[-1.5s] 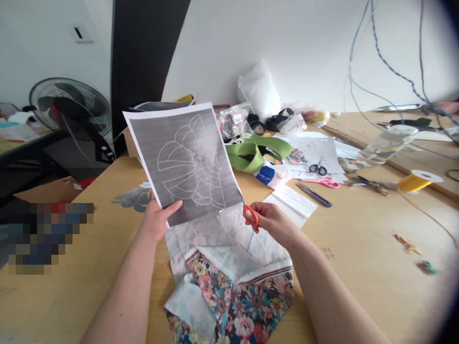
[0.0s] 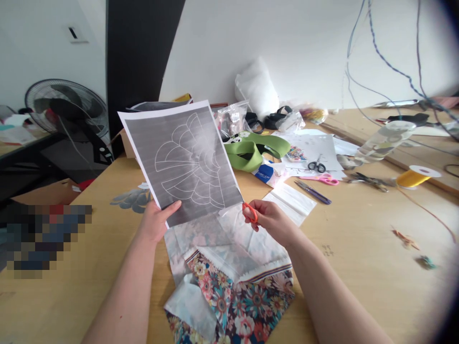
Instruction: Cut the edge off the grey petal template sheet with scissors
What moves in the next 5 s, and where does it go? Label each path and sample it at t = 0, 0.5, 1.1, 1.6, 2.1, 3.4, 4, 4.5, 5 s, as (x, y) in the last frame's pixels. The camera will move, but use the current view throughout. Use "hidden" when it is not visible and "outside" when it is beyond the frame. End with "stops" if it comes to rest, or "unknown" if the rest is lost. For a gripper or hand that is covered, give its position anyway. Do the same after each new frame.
white paper strip: hidden (228, 212) (228, 214) (228, 214) (228, 214) (229, 221) (232, 223) (236, 239) (236, 239)

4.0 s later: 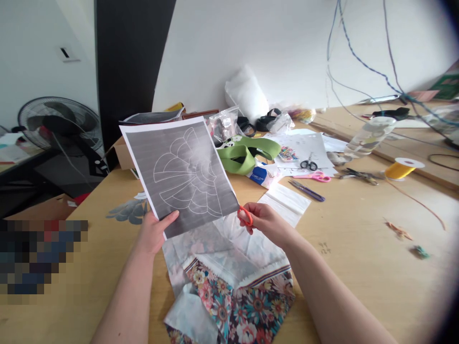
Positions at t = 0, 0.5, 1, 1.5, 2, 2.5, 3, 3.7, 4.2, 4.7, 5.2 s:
white paper strip: (229, 227) (234, 245) stops

